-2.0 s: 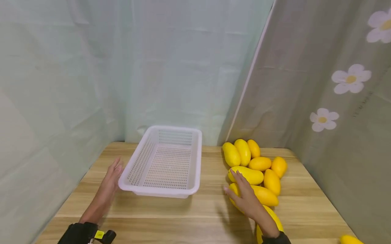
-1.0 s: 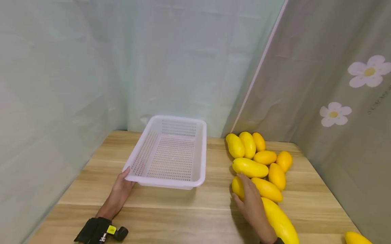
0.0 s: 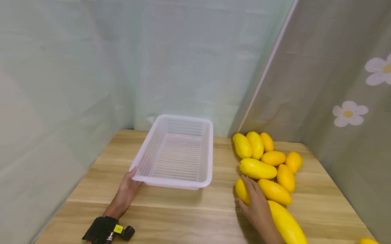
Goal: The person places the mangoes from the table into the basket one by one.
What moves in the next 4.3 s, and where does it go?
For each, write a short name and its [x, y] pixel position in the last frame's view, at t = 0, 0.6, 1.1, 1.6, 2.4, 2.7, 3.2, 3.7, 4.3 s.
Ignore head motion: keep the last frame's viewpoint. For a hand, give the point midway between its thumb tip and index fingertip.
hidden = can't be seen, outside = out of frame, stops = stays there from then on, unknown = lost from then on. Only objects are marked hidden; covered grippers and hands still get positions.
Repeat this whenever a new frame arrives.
small orange-yellow mango: [243, 192] [246, 181] [242, 167] [238, 160] [221, 160] [213, 163] [198, 162] [189, 168] [185, 175]
right hand: [233, 188] [237, 179] [233, 165] [228, 157] [210, 159] [203, 161] [188, 161] [179, 168] [175, 174]

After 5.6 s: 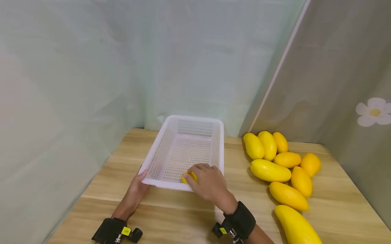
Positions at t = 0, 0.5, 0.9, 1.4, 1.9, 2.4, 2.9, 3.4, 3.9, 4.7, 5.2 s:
small orange-yellow mango: [191, 178] [192, 177] [194, 176] [201, 174] stops
curved yellow mango: [254, 146] [254, 146] [254, 146] [254, 146] [254, 146] [254, 146] [252, 142] [251, 141] [248, 142] [246, 139] [243, 130]
right hand: [180, 176] [180, 173] [181, 171] [191, 157] [215, 139] [238, 132] [241, 137] [241, 138] [240, 143] [242, 140] [239, 132]

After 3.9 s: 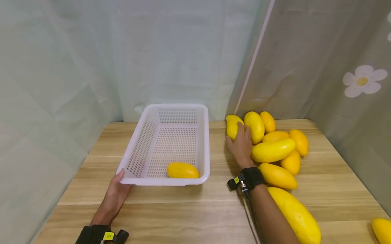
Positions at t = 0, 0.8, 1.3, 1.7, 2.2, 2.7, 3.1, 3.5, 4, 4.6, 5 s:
curved yellow mango: [235, 127] [233, 124] [229, 116] [219, 113] [199, 122] [187, 135] [182, 143] [183, 152] stops
right hand: [227, 129] [228, 126] [224, 118] [214, 116] [194, 125] [181, 138] [178, 145] [178, 153] [179, 154] stops

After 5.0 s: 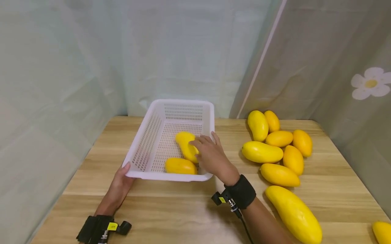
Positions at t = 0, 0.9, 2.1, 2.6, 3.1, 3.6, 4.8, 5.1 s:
long yellow mango: [262, 152] [262, 152] [262, 152] [262, 152] [262, 152] [259, 150] [256, 145] [253, 139]
right hand: [186, 150] [185, 146] [207, 139] [219, 138] [231, 136] [245, 138] [242, 140] [241, 134]

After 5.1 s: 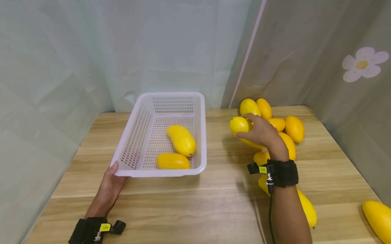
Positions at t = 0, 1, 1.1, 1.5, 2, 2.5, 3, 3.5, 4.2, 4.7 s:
long yellow mango: [246, 131] [241, 124] [241, 123] [239, 123] [230, 121] [225, 121] [218, 116] [194, 123] [179, 129] [169, 133]
right hand: [233, 125] [231, 117] [231, 117] [230, 118] [228, 113] [227, 110] [224, 107] [210, 113] [192, 121] [176, 124]

